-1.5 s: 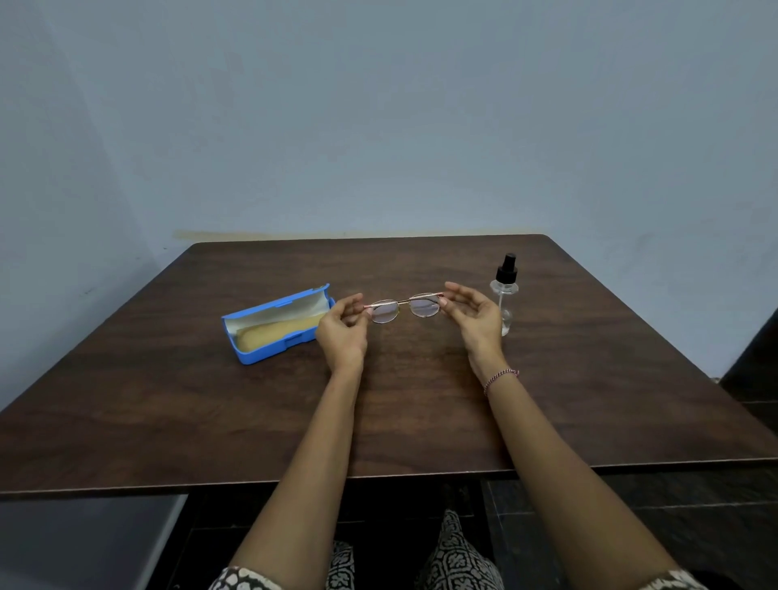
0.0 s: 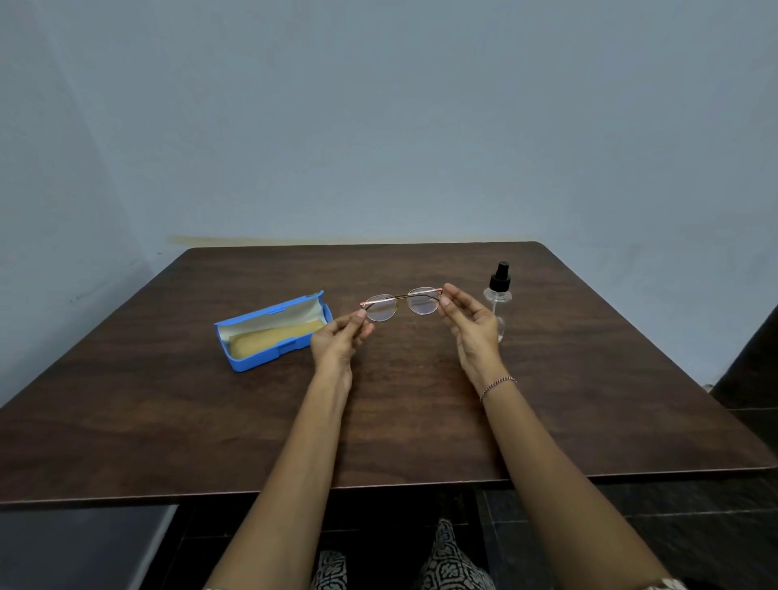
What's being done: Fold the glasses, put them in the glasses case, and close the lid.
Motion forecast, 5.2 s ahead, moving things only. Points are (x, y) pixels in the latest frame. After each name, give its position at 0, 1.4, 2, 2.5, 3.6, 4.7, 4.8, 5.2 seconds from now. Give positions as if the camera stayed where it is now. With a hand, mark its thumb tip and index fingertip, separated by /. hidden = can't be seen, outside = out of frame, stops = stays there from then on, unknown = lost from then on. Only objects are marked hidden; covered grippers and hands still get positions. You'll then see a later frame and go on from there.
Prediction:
thin metal-framed glasses: (402, 303) (273, 326) (277, 327) (278, 333) (280, 336) (286, 339) (286, 339) hidden
left hand: (366, 315)/(363, 315) (229, 335)/(225, 330) (235, 345)/(229, 338) (235, 349)/(232, 341) (246, 338)/(242, 343) (262, 337)/(250, 311) (263, 338)/(253, 313) (263, 338)/(257, 318)
right hand: (440, 302)/(445, 288) (315, 311)/(316, 304) (322, 320)/(319, 312) (322, 329)/(317, 321) (311, 324)/(308, 314) (298, 323)/(300, 306) (301, 323)/(301, 310) (304, 329)/(302, 305)

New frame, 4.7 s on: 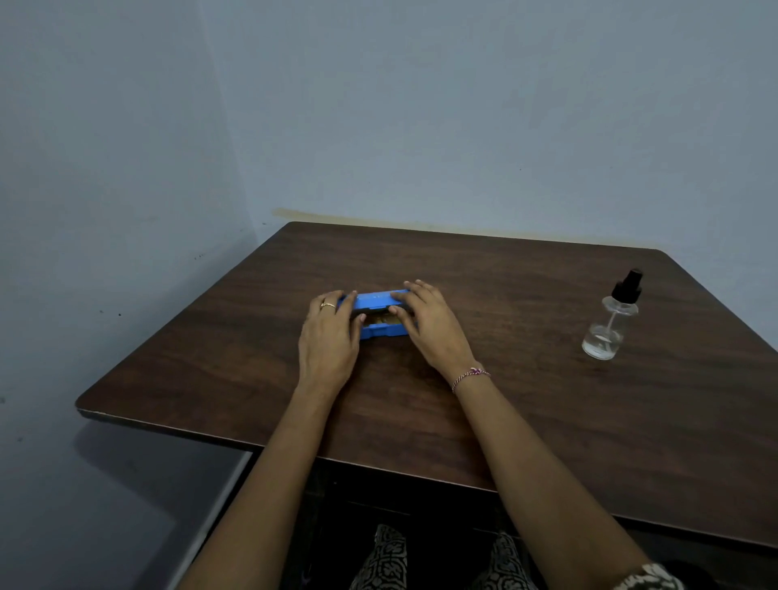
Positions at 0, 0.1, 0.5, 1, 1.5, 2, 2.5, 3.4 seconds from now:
blue glasses case: (374, 316) (374, 316) (375, 317) (374, 318) (375, 317) (417, 311) (456, 318) (456, 316)
left hand: (359, 314)/(349, 288) (360, 315)/(352, 289) (359, 315)/(355, 295) (359, 319)/(355, 296) (345, 314)/(331, 289) (371, 302)/(361, 298) (412, 295)/(389, 281) (594, 310)/(592, 293)
right hand: (395, 305)/(396, 289) (397, 306)/(397, 293) (398, 312)/(397, 288) (403, 322)/(398, 294) (417, 304)/(422, 282) (462, 306)/(469, 289) (502, 305)/(519, 286) (623, 306)/(626, 298)

